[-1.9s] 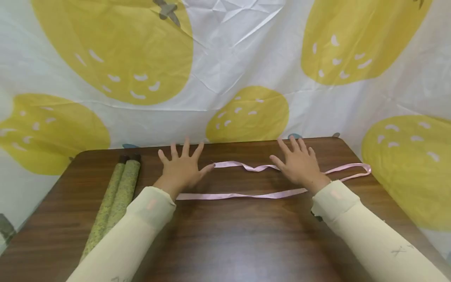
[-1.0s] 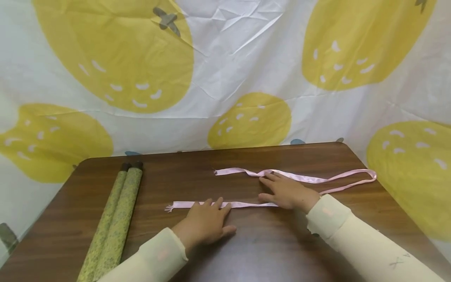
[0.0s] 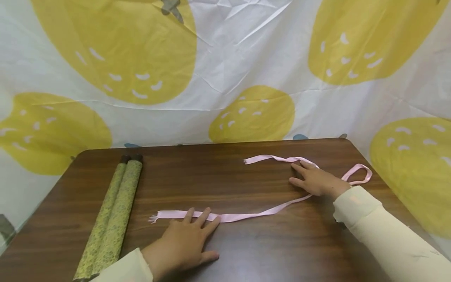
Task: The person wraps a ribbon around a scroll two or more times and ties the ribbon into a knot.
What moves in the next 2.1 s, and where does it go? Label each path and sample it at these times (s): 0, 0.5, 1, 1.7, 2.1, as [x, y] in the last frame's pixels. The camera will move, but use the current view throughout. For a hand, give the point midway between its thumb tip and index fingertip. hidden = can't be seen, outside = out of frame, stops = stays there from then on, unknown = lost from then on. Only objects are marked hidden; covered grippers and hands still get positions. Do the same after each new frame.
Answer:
left hand: [218, 229] [204, 233] [201, 230] [151, 182] [141, 179]
right hand: [283, 169] [303, 172] stops

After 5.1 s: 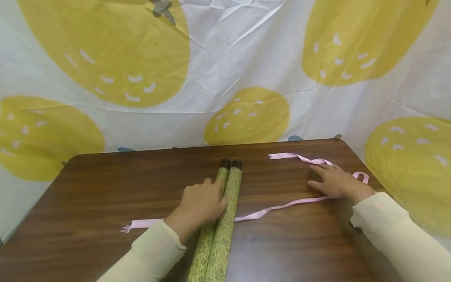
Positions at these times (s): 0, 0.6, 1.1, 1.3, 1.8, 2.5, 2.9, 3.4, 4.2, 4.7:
pink satin ribbon: [290, 204] [290, 204] [291, 203] [291, 203] [286, 202] [275, 210] [271, 214] [268, 218] [263, 220] [263, 221]
left hand: [220, 187] [189, 220] [190, 217] [190, 217] [181, 222] [152, 218] [143, 216] [131, 216] [192, 216] [205, 223]
right hand: [298, 172] [207, 249] [195, 267] [193, 264] [201, 265] [201, 267] [202, 265] [203, 267] stops

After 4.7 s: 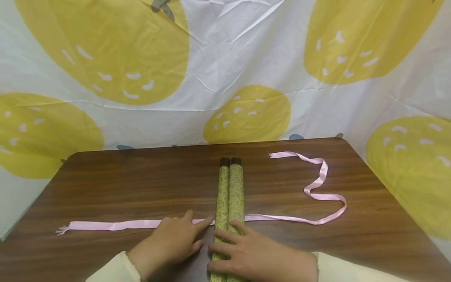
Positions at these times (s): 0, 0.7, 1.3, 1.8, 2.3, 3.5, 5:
pink satin ribbon: [268, 218] [256, 223] [253, 223] stops
left hand: [208, 223] [179, 220] [202, 206] [210, 209] [208, 212] [206, 208] [209, 192]
right hand: [213, 268] [213, 269] [215, 261] [253, 220] [261, 218] [259, 221] [258, 223]

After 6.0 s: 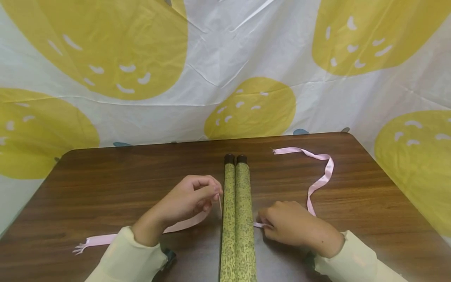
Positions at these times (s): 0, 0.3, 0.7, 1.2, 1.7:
left hand: [216, 190] [221, 191] [229, 194] [232, 198] [233, 196]
right hand: [262, 222] [262, 221] [262, 222] [270, 224] [269, 231]

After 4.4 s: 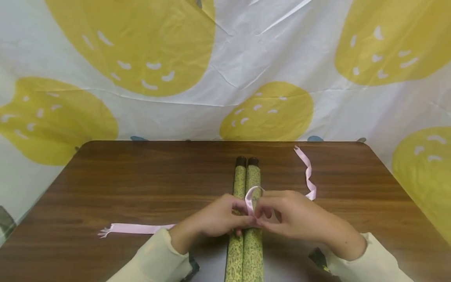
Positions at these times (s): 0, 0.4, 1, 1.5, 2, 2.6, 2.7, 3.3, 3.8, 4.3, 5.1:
right hand: [251, 216] [254, 216] [260, 214] [254, 217] [257, 211] [253, 217] [254, 215] [254, 215] [253, 214] [252, 208] [266, 192]

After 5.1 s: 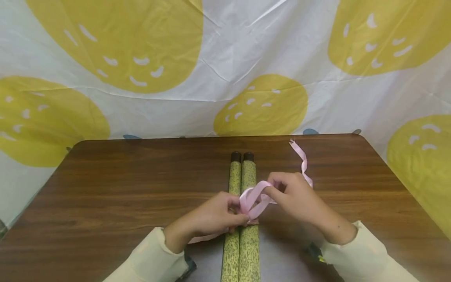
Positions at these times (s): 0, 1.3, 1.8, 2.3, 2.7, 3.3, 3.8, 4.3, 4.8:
pink satin ribbon: [254, 205] [263, 207] [263, 206] [263, 207] [263, 208] [264, 216] [266, 218] [250, 208] [248, 206]
left hand: [244, 215] [247, 216] [245, 217] [244, 219] [245, 219] [244, 220] [245, 217] [245, 208] [241, 203]
right hand: [261, 187] [299, 176] [299, 171] [299, 175] [302, 173] [320, 167] [296, 178] [246, 208] [244, 208]

